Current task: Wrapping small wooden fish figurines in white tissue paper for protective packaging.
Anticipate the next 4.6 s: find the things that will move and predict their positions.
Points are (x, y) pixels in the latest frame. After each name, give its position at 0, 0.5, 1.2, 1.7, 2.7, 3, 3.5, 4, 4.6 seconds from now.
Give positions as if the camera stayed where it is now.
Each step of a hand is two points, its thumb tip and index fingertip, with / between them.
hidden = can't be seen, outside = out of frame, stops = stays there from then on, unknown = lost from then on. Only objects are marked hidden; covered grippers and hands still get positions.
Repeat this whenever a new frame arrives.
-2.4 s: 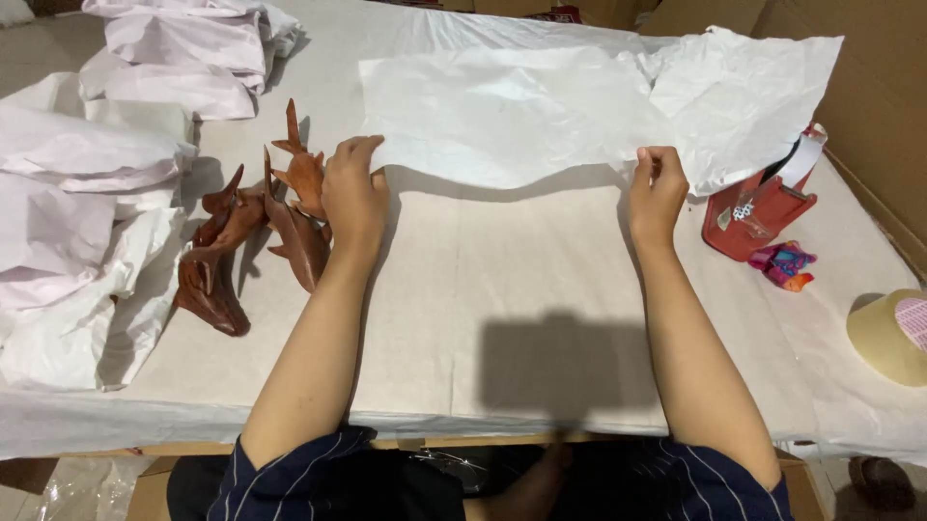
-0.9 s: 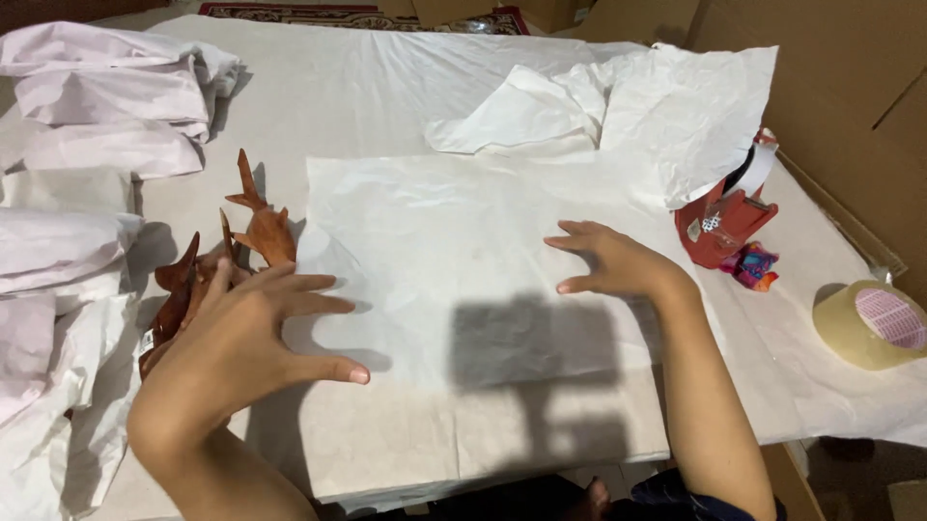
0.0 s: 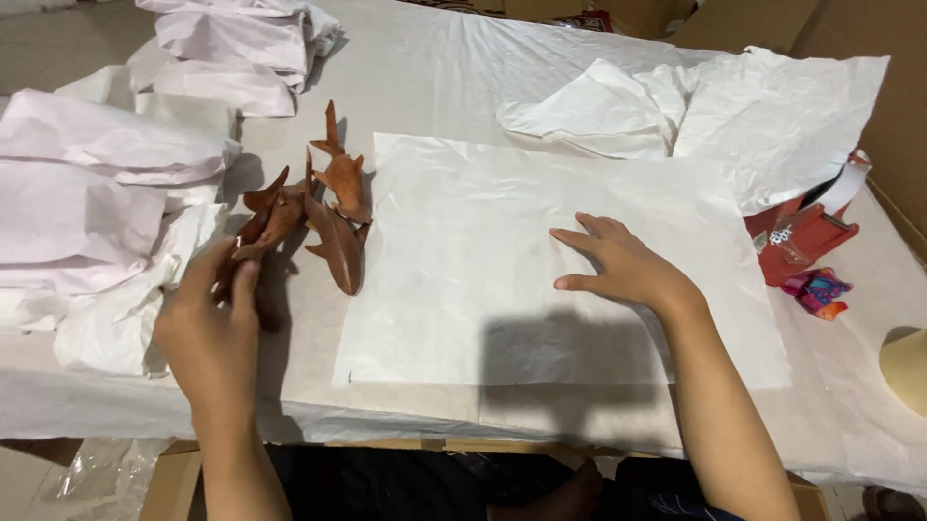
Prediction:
slender wooden shark figurine: (275, 224) (279, 220) (252, 215) (257, 182) (547, 211) (547, 217) (314, 131) (295, 162) (271, 200)
left hand: (245, 267)/(229, 243) (278, 244)/(270, 234) (205, 205)/(207, 198) (218, 152)/(203, 138) (480, 160)/(482, 145) (491, 192)/(488, 173) (301, 143)/(292, 150) (333, 141)/(277, 122) (295, 294)/(230, 247)
right hand: (557, 286)/(553, 232) (547, 284)/(556, 236) (553, 282)/(552, 232) (546, 279)/(555, 235) (625, 196)/(593, 163) (597, 188)/(579, 186) (594, 197)/(575, 198) (570, 210)/(548, 222) (556, 219)/(540, 227)

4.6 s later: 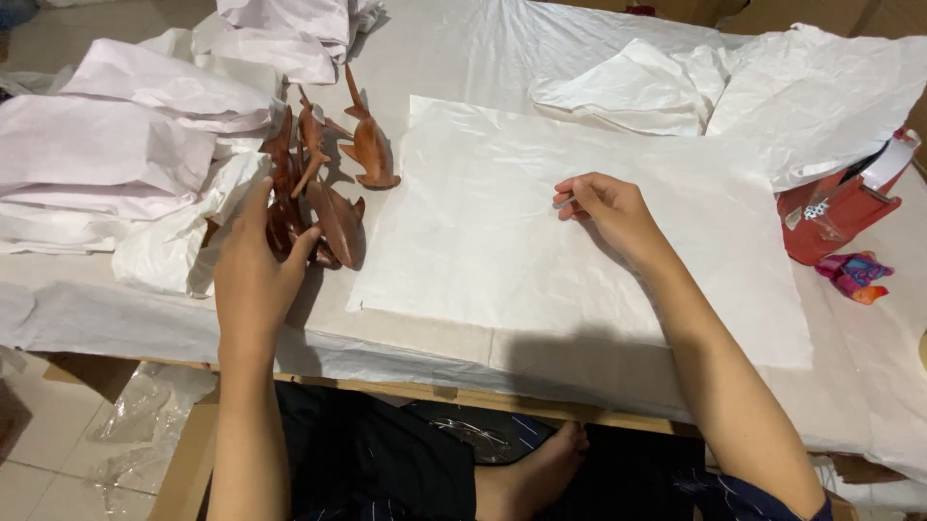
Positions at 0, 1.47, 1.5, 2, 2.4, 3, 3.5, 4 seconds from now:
dark wooden whale figurine: (282, 217) (601, 187) (600, 189) (555, 200) (572, 197) (562, 209) stops
left hand: (321, 232)/(267, 183) (575, 187)/(590, 166) (575, 191)/(590, 171) (501, 149)/(512, 151) (486, 174)/(473, 155) (486, 176)/(473, 155) (492, 157)/(488, 136) (547, 339)/(542, 313)
right hand: (574, 181)/(558, 190) (659, 206)/(660, 178) (657, 215)/(655, 188) (605, 216)/(609, 182) (602, 222)/(608, 197) (597, 239)/(600, 211) (598, 244)/(603, 213) (596, 233)/(601, 199)

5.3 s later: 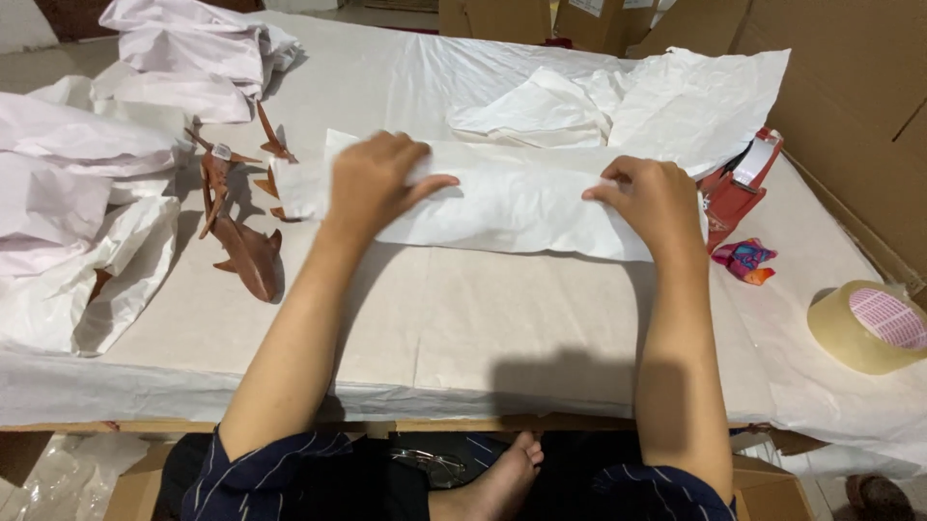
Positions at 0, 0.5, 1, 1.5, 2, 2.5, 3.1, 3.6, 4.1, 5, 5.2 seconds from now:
white tissue paper sheet: (500, 200) (475, 191) (489, 194) (485, 192) (478, 193) (493, 198) (517, 203) (513, 199) (503, 195) stops
left hand: (454, 179)/(425, 155) (344, 122)/(306, 129) (347, 132)/(314, 167) (340, 168)/(337, 151) (345, 190)/(329, 186) (384, 155)/(387, 140) (495, 218)/(499, 195) (501, 228)/(489, 204) (497, 222)/(487, 204) (497, 220)/(497, 209) (494, 218)/(500, 206)
right hand: (588, 195)/(603, 185) (579, 178)/(593, 178) (638, 150)/(673, 199) (649, 150)/(683, 201) (637, 157)/(666, 199) (621, 163)/(673, 201) (664, 214)/(686, 207) (672, 207)/(706, 225) (517, 208)/(518, 193) (519, 185)/(518, 197) (517, 174)/(514, 161)

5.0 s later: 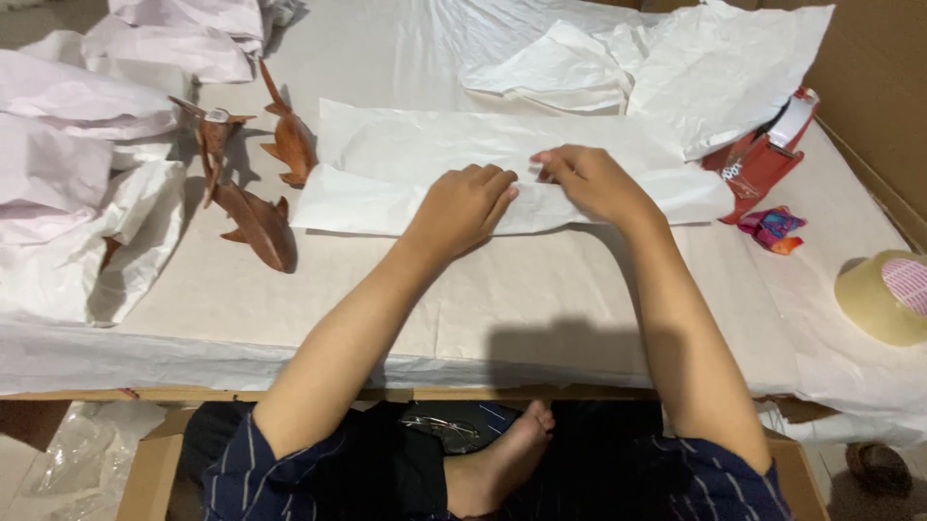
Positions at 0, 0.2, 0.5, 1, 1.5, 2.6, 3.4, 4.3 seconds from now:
white tissue paper sheet: (524, 166) (519, 162) (503, 158) (503, 148) (511, 177) (521, 192) (523, 197) (528, 195)
right hand: (538, 154)/(536, 167) (535, 142)/(531, 127) (518, 125)/(512, 103) (540, 103)/(538, 90) (537, 177)/(534, 179) (620, 138)/(633, 123) (684, 218)/(720, 226) (574, 204)/(581, 179)

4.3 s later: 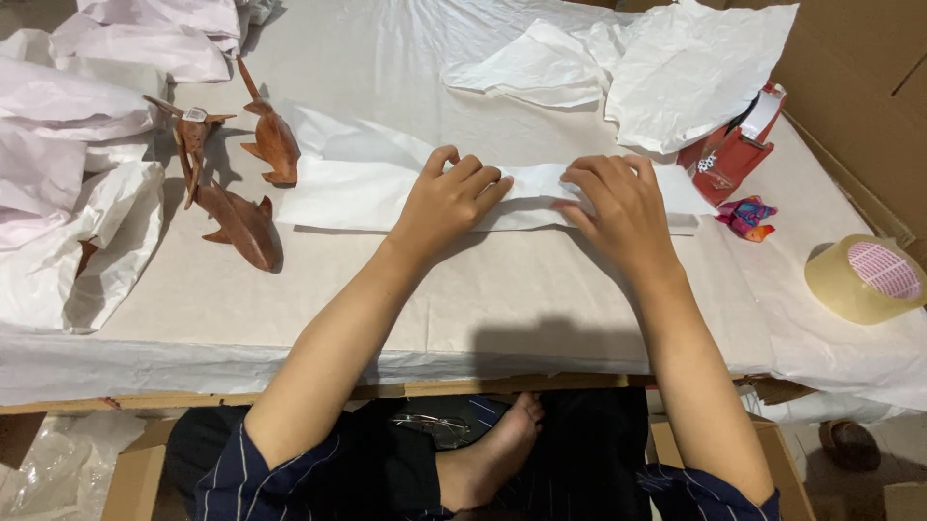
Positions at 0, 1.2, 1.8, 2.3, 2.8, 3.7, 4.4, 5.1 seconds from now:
white tissue paper sheet: (514, 195) (493, 195) (478, 202) (475, 202) (461, 204) (449, 202) (451, 202) (458, 206)
left hand: (501, 192)/(507, 183) (415, 183)/(430, 169) (304, 194)/(321, 197) (254, 187)/(260, 167) (549, 215)/(551, 175) (541, 225)/(549, 182) (541, 225)/(544, 186) (535, 246)/(546, 205)
right hand: (559, 203)/(565, 179) (562, 206)/(546, 205) (558, 207)/(544, 212) (577, 210)/(544, 209) (564, 208)/(554, 216) (696, 227)/(688, 221) (616, 220)/(629, 187) (606, 223)/(608, 214)

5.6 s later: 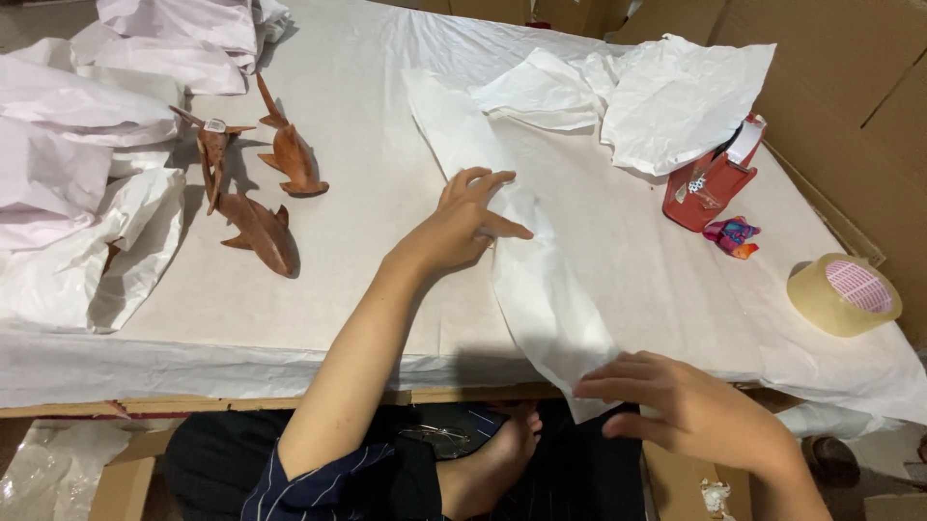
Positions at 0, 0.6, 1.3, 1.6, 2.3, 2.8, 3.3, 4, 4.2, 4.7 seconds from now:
white tissue paper sheet: (514, 239) (513, 262) (508, 281) (507, 284) (503, 287) (505, 285) (504, 286) (505, 289) (514, 285) (505, 285)
left hand: (469, 229)/(529, 238) (480, 273)/(513, 249) (424, 326)/(502, 292) (472, 345)/(494, 341) (453, 396)/(456, 370) (452, 358)/(443, 318) (455, 342)/(484, 329) (461, 370)/(470, 368) (480, 361)/(486, 355) (480, 389)/(484, 393)
right hand: (603, 431)/(572, 394) (574, 356)/(554, 326) (553, 367)/(525, 342) (541, 381)/(523, 342) (539, 381)/(520, 348) (537, 380)/(515, 349) (532, 380)/(509, 355) (541, 376)/(517, 352) (542, 368)/(535, 336) (526, 356)/(522, 337)

